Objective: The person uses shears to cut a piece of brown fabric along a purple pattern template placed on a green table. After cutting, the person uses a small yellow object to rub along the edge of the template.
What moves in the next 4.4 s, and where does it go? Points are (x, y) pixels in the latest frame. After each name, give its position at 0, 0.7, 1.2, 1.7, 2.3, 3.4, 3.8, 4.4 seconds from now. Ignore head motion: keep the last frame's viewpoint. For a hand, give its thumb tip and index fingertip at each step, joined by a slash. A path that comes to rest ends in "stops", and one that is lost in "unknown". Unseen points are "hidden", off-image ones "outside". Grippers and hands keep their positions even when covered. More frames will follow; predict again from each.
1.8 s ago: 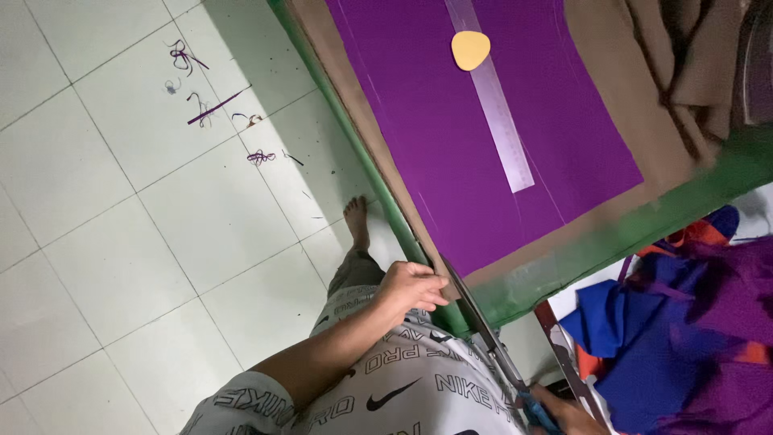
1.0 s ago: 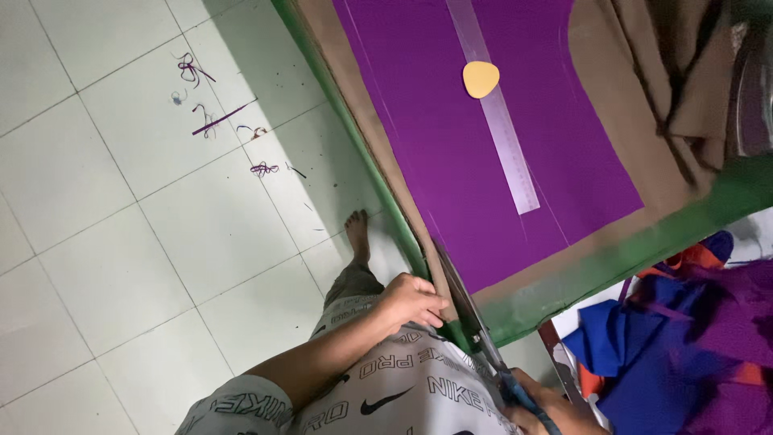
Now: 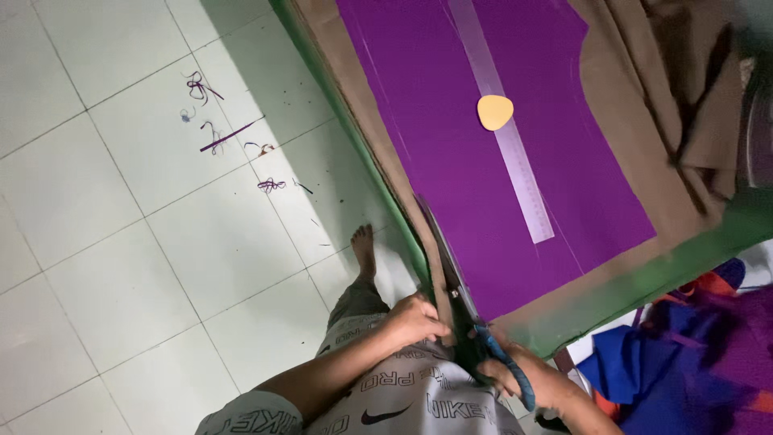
large shears with blue handles: (466, 302) (461, 292) (446, 258) (436, 228) (428, 205) (410, 169) (399, 143) (389, 117)
brown fabric: (437, 290) (420, 247) (414, 221) (414, 213) (415, 203) (373, 137) stops
left hand: (449, 331)/(441, 333) (416, 218)/(407, 202) (408, 208)/(412, 203) (406, 215)/(403, 214) (403, 220)/(393, 226) (369, 107)/(335, 30) (370, 110)/(331, 30) (351, 57)/outside
right hand: (481, 368)/(468, 338) (477, 353)/(465, 334) (458, 316)/(448, 300) (448, 290)/(443, 274) (438, 261)/(440, 259) (414, 217)/(410, 213) (401, 188)/(398, 180) (391, 164)/(394, 154)

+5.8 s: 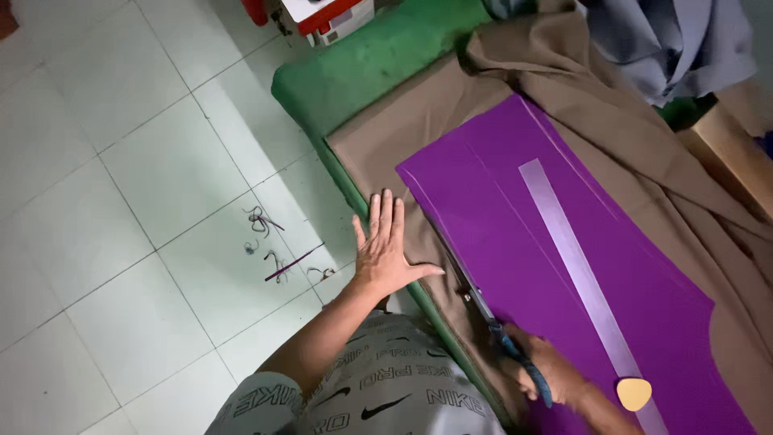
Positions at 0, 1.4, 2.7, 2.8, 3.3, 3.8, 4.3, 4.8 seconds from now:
large shears with blue handles: (481, 304) (504, 338) outside outside outside outside outside outside
left hand: (444, 272)/(397, 199) (482, 352)/(459, 262) outside outside outside outside outside outside
right hand: (504, 363)/(489, 347) (515, 397)/(508, 386) outside outside outside outside outside outside

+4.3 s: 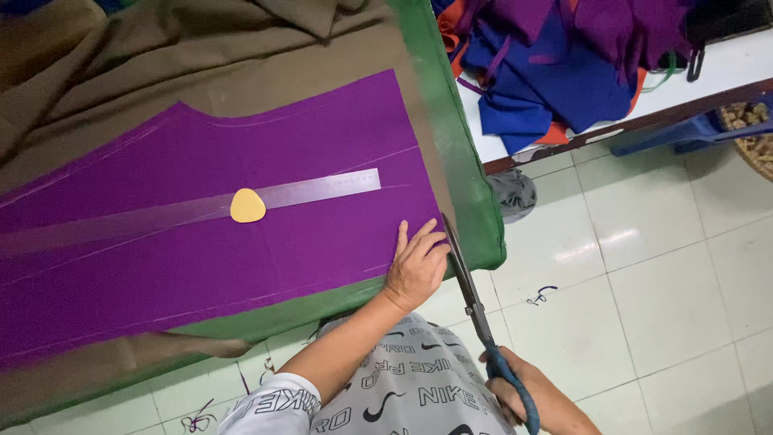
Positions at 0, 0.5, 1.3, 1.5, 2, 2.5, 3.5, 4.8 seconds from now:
large shears with blue handles: (478, 317) (466, 284) (459, 259) (458, 254) (450, 229) (445, 204) (435, 176) (495, 81)
left hand: (443, 255)/(449, 249) (442, 254)/(449, 252) (439, 236)/(419, 199) (397, 218)/(374, 171) (406, 130)/(400, 93) (400, 129)/(396, 93) (402, 133)/(394, 96) (411, 132)/(379, 98)
right hand: (490, 382)/(479, 368) (484, 347)/(472, 339) (476, 317)/(462, 308) (468, 312)/(460, 302) (463, 287)/(450, 279) (452, 261)/(465, 255) (445, 229)/(438, 225) (561, 83)/(529, 83)

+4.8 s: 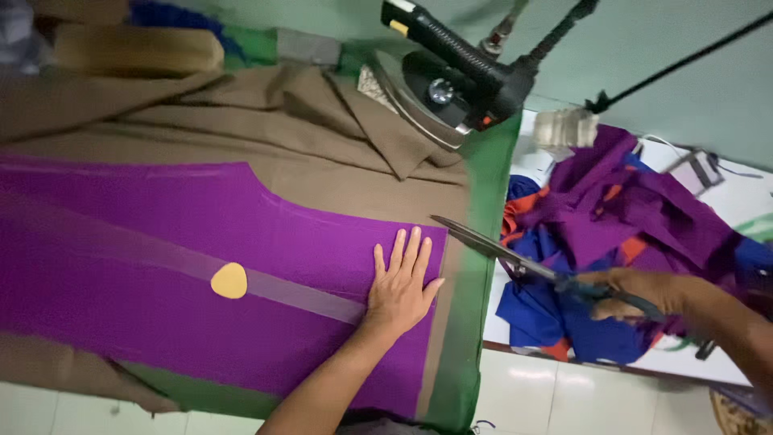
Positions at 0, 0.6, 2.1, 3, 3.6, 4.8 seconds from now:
large shears with blue handles: (537, 269) (533, 244) (468, 226) (419, 217) (414, 240) (346, 262)
left hand: (441, 281)/(428, 239) (446, 279)/(434, 238) (368, 244)/(328, 214) (358, 239)/(316, 213) (271, 208)/(269, 171) (268, 212)/(255, 166)
right hand: (594, 317)/(566, 289) (585, 268)/(555, 247) (516, 244)/(511, 247) (468, 251)/(462, 249) (458, 274)/(448, 272) (366, 317)/(363, 304)

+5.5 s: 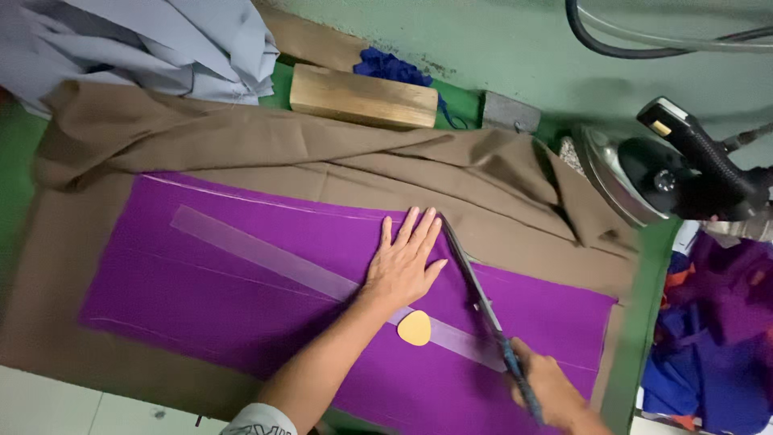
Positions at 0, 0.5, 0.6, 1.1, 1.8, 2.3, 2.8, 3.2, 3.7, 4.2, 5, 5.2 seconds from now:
large shears with blue handles: (489, 314) (534, 253) (529, 243) (534, 234) (492, 226) (457, 216) (432, 212) (421, 201) (427, 203) (450, 226) (405, 219) (365, 212)
left hand: (444, 263)/(438, 219) (440, 271)/(411, 226) (442, 273)/(412, 225) (446, 275)/(418, 225) (447, 274)/(421, 227) (338, 229)/(290, 198) (341, 228)/(279, 200) (339, 223)/(277, 195) (329, 227)/(283, 198) (200, 199)/(189, 161) (177, 206)/(162, 176) (172, 203)/(154, 165)
right hand: (519, 387)/(505, 367) (589, 291)/(559, 268) (591, 271)/(557, 249) (570, 219)/(579, 228) (548, 250)/(525, 224) (511, 238)/(483, 225) (475, 240)/(458, 217) (466, 230)/(446, 205) (478, 226)/(451, 206) (503, 252)/(488, 238) (442, 239)/(431, 236) (410, 233)/(378, 213)

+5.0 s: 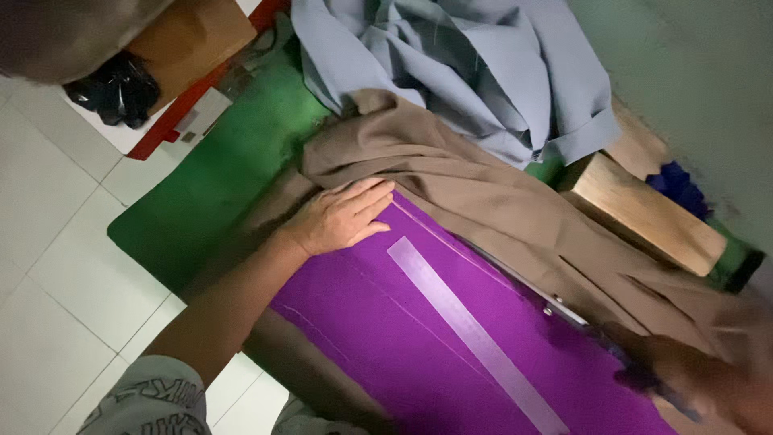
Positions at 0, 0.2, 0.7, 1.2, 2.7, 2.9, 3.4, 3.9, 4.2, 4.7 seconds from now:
large shears with blue handles: (572, 318) (543, 298) (538, 294) (514, 273) outside outside outside (229, 368) (243, 353) (235, 359)
brown fabric: (308, 375) (308, 375) (308, 375) (308, 375) outside (371, 426) (170, 312) (175, 284) stops
left hand: (388, 227)/(391, 195) (386, 224)/(388, 181) (388, 226)/(390, 166) (390, 224)/(392, 163) outside/(389, 433) outside (176, 257)/(166, 257) (293, 267)/(316, 256) (288, 273)/(313, 254) (282, 277)/(308, 253)
right hand: (615, 367)/(598, 353) (595, 353)/(558, 307) (577, 339)/(573, 345) (554, 343)/(532, 297) outside outside outside (170, 412)/(188, 393) (181, 393)/(216, 370) (171, 405)/(182, 393)

